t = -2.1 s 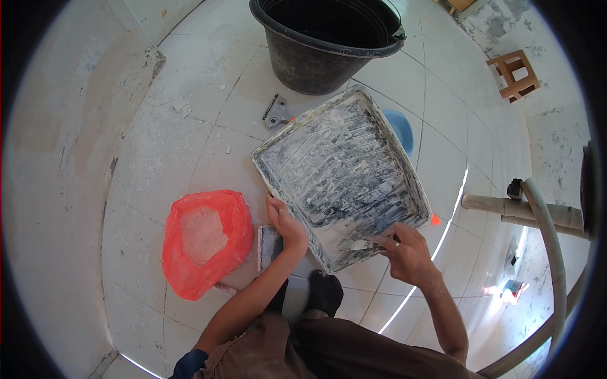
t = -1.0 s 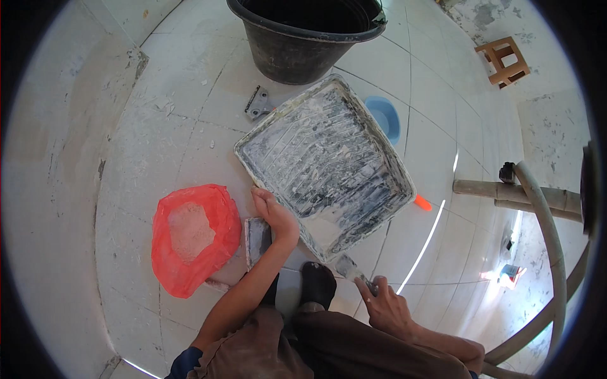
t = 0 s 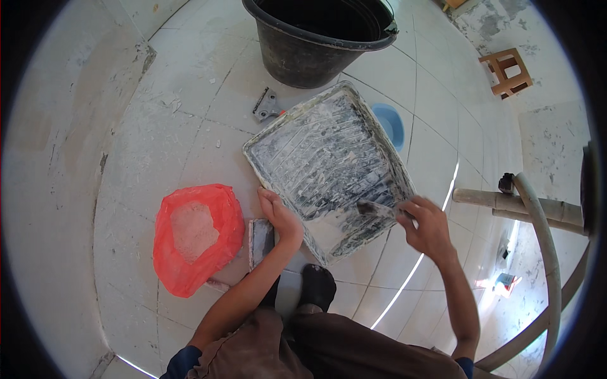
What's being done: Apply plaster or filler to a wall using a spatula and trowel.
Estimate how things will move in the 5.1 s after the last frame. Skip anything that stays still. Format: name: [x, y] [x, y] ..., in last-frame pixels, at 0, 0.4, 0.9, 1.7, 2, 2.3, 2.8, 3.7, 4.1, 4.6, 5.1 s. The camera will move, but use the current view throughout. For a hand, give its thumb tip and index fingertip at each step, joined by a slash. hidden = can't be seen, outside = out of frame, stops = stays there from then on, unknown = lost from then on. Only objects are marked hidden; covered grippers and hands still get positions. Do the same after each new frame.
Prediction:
small putty knife: [383, 210] [371, 217] [376, 213] [372, 210] [350, 220] [368, 212] [365, 229] [372, 267] [359, 204] [335, 212] [346, 233]
left hand: [264, 191]/[276, 192] [267, 190]/[268, 181] [265, 190]/[265, 183] [261, 190]/[269, 183] [260, 191]/[266, 182] [260, 190]/[269, 184] [264, 189]/[275, 189] [264, 189]/[264, 182] [265, 189]/[276, 194] [261, 190]/[271, 185] [262, 192]/[271, 183]
right hand: [402, 213]/[403, 205] [389, 214]/[383, 210] [396, 214]/[388, 211] [391, 213]/[384, 206] [368, 225]/[363, 217] [388, 219]/[381, 209] [387, 236]/[381, 228] [390, 284]/[384, 274] [385, 206]/[374, 199] [360, 220]/[345, 207] [370, 240]/[354, 228]

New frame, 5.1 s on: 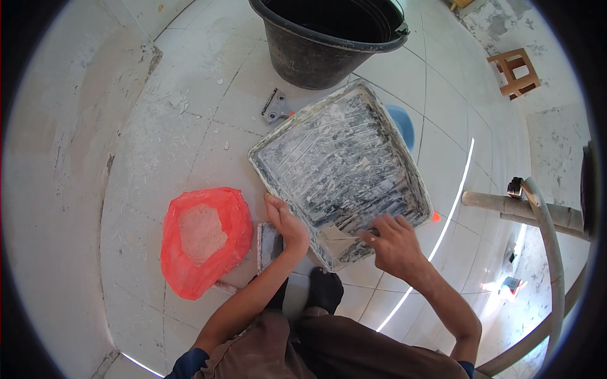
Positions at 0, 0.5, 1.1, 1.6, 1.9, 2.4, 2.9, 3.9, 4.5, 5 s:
small putty knife: [356, 238] [358, 270] [367, 221] [335, 225] [368, 245] [375, 283] [361, 219] [343, 235] [343, 232] [344, 230]
right hand: [379, 246]/[363, 234] [376, 290]/[364, 277] [393, 227]/[381, 218] [363, 230]/[348, 221] [386, 252]/[376, 242] [394, 299]/[383, 289] [386, 223]/[375, 217] [367, 239]/[360, 235] [365, 235]/[355, 230] [365, 235]/[354, 228]

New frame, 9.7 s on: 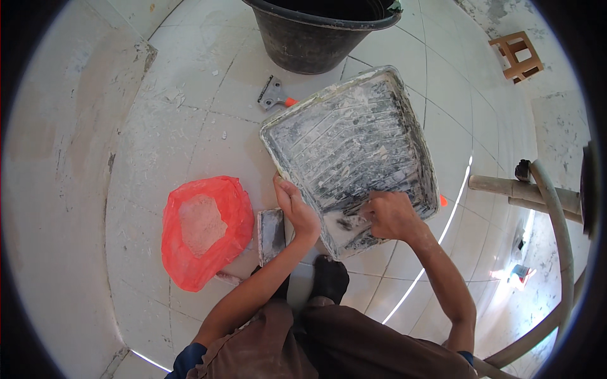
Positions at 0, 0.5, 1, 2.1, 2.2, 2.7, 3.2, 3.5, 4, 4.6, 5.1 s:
small putty knife: [356, 221] [364, 221] [360, 226] [383, 209] [381, 213] [378, 219] [366, 219] [358, 222] [380, 240] [382, 281] [367, 274]
right hand: [379, 220]/[374, 218] [384, 220]/[376, 217] [380, 223]/[375, 221] [404, 212]/[396, 209] [405, 210]/[398, 207] [397, 220]/[389, 217] [383, 218]/[377, 217] [377, 218]/[369, 216] [389, 250]/[380, 241] [392, 302]/[385, 289] [377, 285]/[370, 279]

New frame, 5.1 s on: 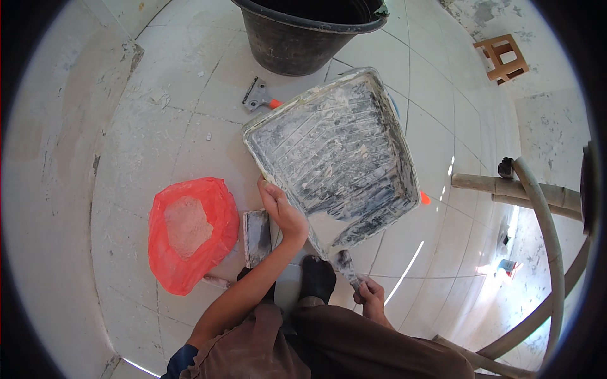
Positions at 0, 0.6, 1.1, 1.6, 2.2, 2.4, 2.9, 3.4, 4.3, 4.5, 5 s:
small putty knife: [351, 272] [380, 224] [364, 231] [354, 235] [339, 253] [338, 249] [343, 249] [340, 252] [348, 244] [347, 243] [347, 216]
right hand: [362, 283]/[354, 277] [395, 222]/[393, 213] [381, 230]/[377, 225] [366, 243]/[365, 237] [352, 268]/[355, 263] [349, 265]/[351, 261] [357, 265]/[359, 262] [356, 264]/[357, 260] [365, 257]/[363, 251] [365, 250]/[364, 247] [364, 208]/[361, 208]

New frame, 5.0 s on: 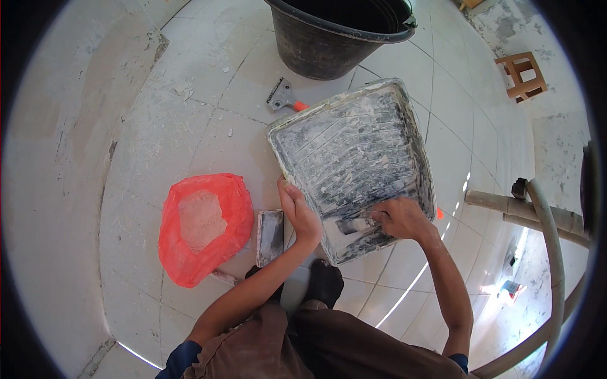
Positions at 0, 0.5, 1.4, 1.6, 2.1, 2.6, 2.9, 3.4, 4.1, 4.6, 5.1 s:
small putty knife: [361, 224] [361, 224] [372, 227] [377, 220] [373, 244] [366, 280] [371, 262] [392, 272] [372, 225] [382, 215] [386, 217]
right hand: [379, 217]/[376, 217] [378, 215]/[375, 216] [391, 223]/[388, 223] [396, 213]/[392, 215] [386, 246]/[383, 243] [381, 293]/[374, 295] [377, 279]/[377, 273] [398, 292]/[403, 279] [397, 226]/[379, 220] [409, 221]/[393, 211] [412, 224]/[397, 213]

